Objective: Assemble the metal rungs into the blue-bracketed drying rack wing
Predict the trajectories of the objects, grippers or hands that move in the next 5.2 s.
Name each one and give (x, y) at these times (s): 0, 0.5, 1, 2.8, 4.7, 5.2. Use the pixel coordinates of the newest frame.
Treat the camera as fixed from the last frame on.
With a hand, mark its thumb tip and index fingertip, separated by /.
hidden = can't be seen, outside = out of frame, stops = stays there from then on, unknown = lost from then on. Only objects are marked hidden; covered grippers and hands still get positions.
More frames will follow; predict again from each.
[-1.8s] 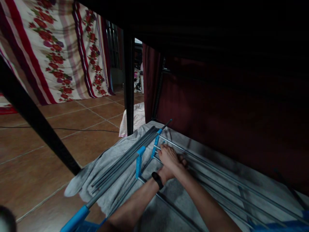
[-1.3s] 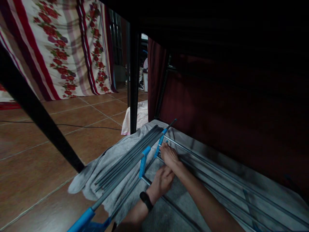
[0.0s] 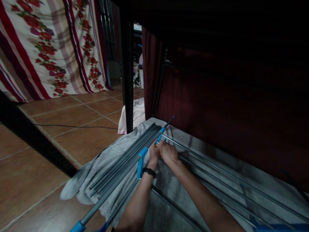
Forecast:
metal drying rack with blue brackets: (198, 174) (197, 174) (197, 174) (201, 176) (201, 179) (208, 179)
thin metal rung: (212, 165) (212, 165) (212, 165) (212, 165) (217, 163) (204, 157)
right hand: (158, 145)/(159, 147) (157, 143)/(160, 144) (160, 145)/(160, 145) (164, 154)/(161, 147) (180, 145)/(176, 145) (185, 147)/(180, 140)

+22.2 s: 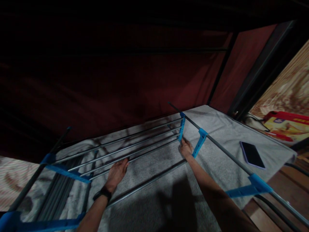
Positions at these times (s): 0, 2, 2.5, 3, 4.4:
left hand: (128, 164)/(129, 161) (129, 165)/(128, 168) (129, 165)/(129, 168) unknown

